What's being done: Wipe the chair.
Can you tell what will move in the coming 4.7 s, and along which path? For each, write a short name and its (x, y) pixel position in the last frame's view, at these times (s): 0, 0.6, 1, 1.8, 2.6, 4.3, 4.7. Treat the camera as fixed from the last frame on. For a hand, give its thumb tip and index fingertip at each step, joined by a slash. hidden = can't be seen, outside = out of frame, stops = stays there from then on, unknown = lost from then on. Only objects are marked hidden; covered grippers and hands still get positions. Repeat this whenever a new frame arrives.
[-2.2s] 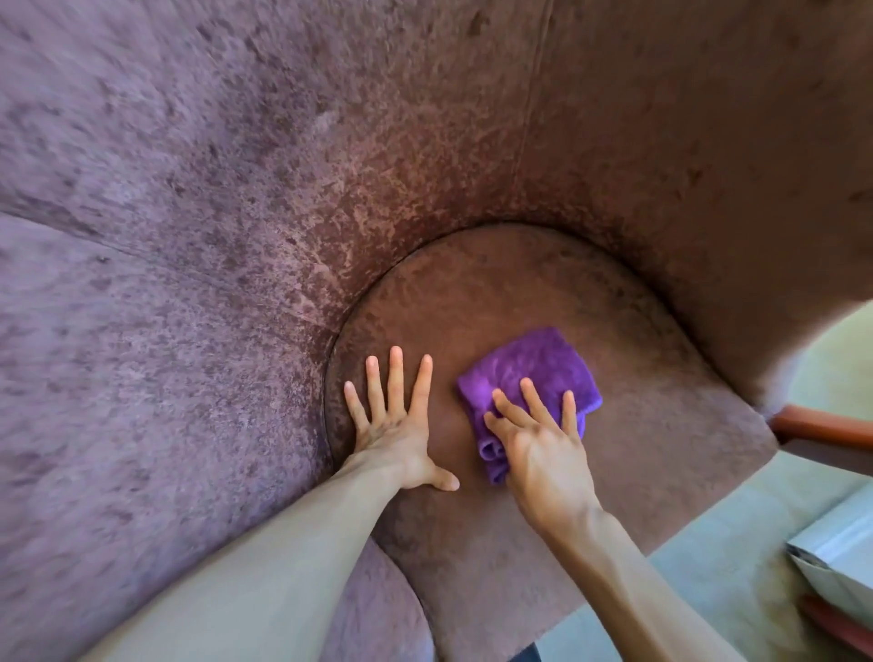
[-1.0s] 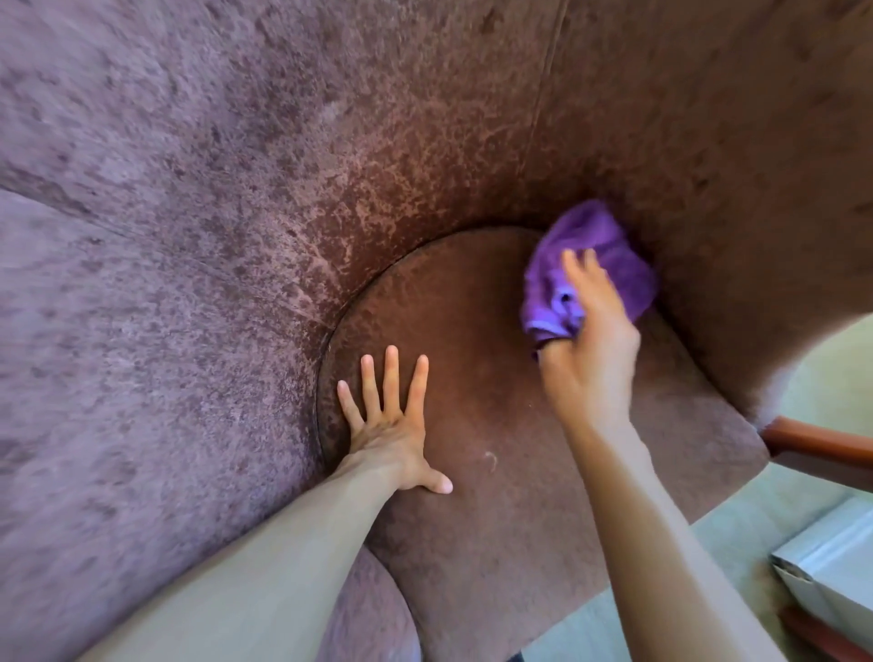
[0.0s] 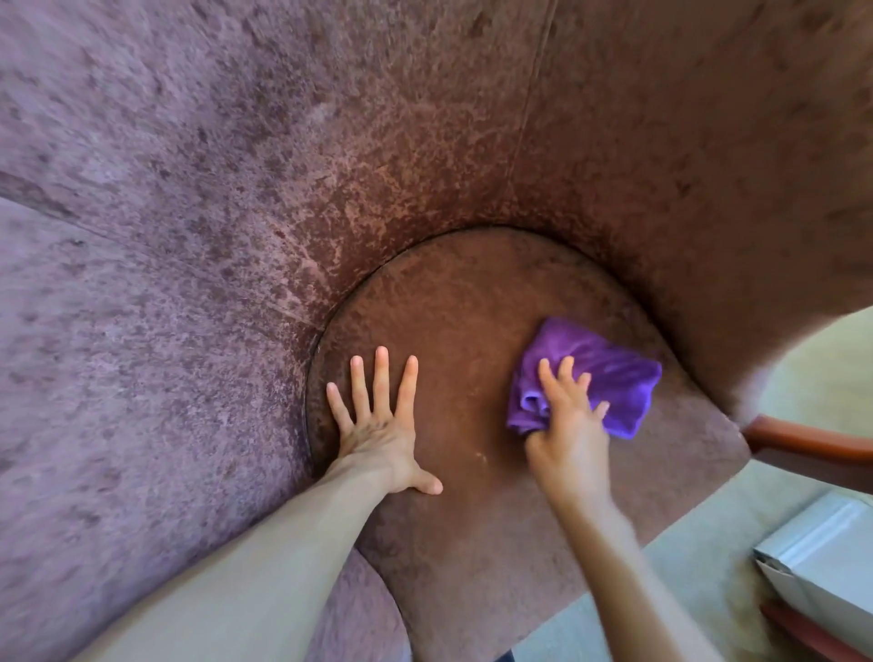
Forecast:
purple towel: (584, 381) (568, 421) (518, 356) (499, 506) (450, 407) hidden hidden
left hand: (445, 494)/(400, 355) (440, 485)/(399, 351) (443, 447)/(355, 341) (416, 403)/(366, 349) (463, 358)/(454, 344) unknown
right hand: (544, 443)/(543, 366) (568, 424)/(583, 383) (484, 414)/(473, 342) (429, 536)/(468, 467) (425, 479)/(448, 399) unknown

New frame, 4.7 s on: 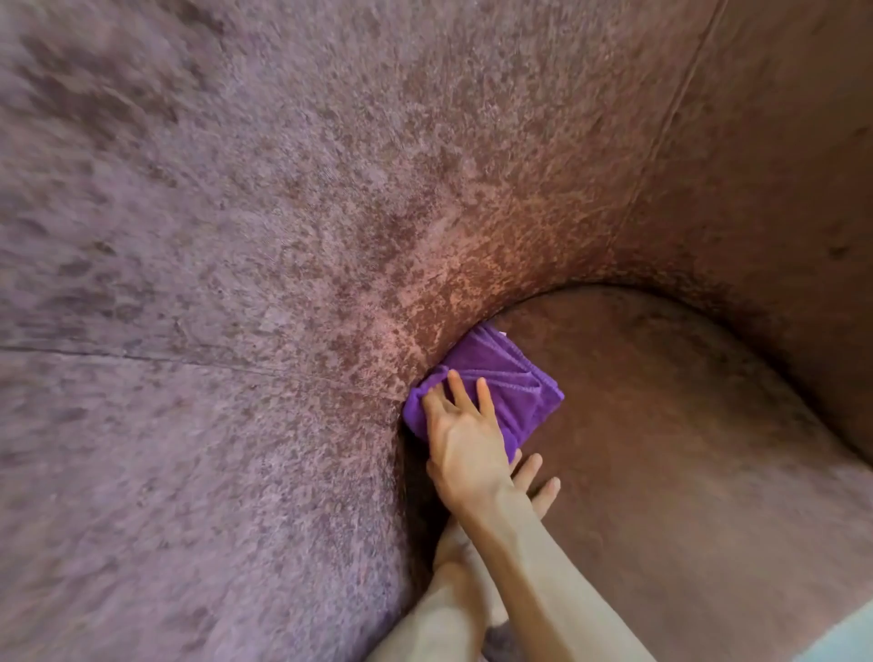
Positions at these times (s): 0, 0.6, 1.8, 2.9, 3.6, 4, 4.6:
purple towel: hidden hidden (670, 359) (470, 413) (477, 471) (590, 529) (567, 566)

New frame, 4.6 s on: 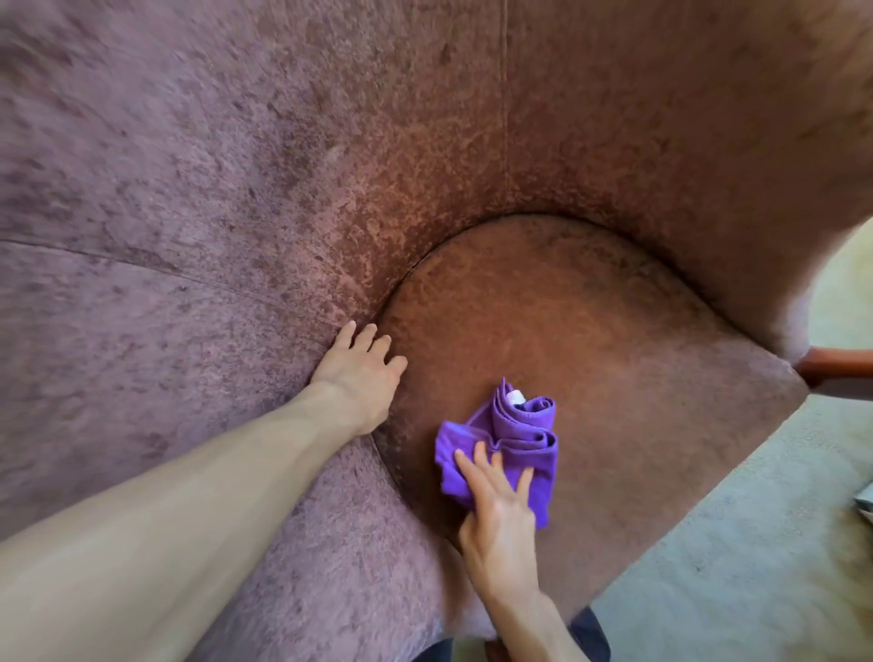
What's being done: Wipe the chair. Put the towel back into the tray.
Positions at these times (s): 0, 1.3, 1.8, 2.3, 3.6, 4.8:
purple towel: (501, 453) (527, 385) (532, 463) (665, 562) hidden hidden
left hand: (382, 389)/(401, 347) (403, 382)/(429, 337) (434, 429)/(469, 385) (617, 449)/(627, 341) unknown
right hand: (480, 541)/(454, 469) (502, 443)/(477, 392) (521, 517)/(479, 477) (673, 454)/(671, 405) unknown

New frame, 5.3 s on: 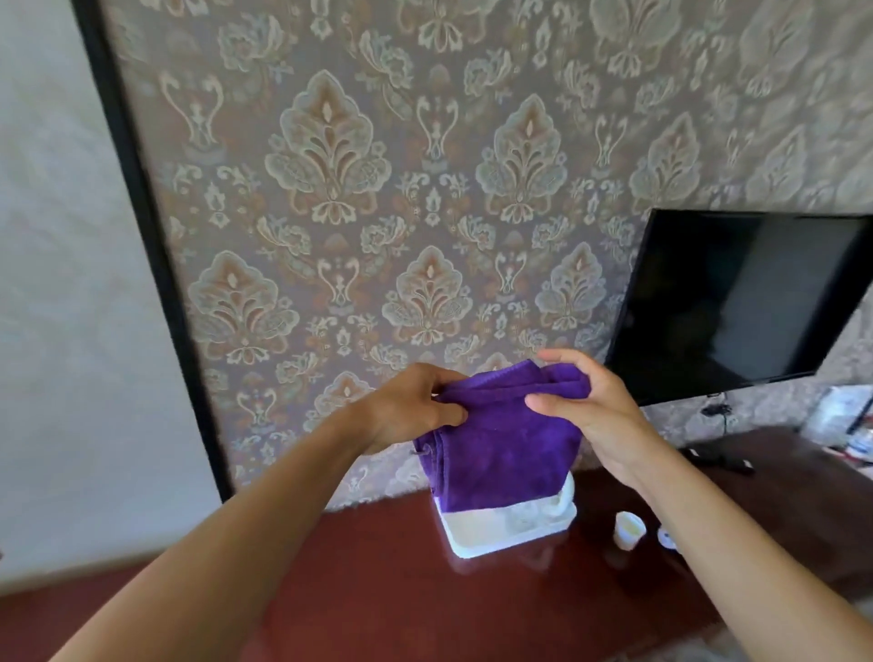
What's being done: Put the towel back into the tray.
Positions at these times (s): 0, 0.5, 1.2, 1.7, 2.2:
purple towel: (502, 437) (529, 418) (473, 502) (469, 508) (474, 497)
left hand: (454, 414)/(482, 398) (500, 405)/(501, 410) (453, 488)/(457, 487) (442, 500)/(450, 475) (459, 483)/(444, 477)
right hand: (526, 402)/(538, 355) (540, 394)/(544, 372) (478, 474)/(478, 469) (483, 480)/(474, 470) (473, 476)/(479, 469)

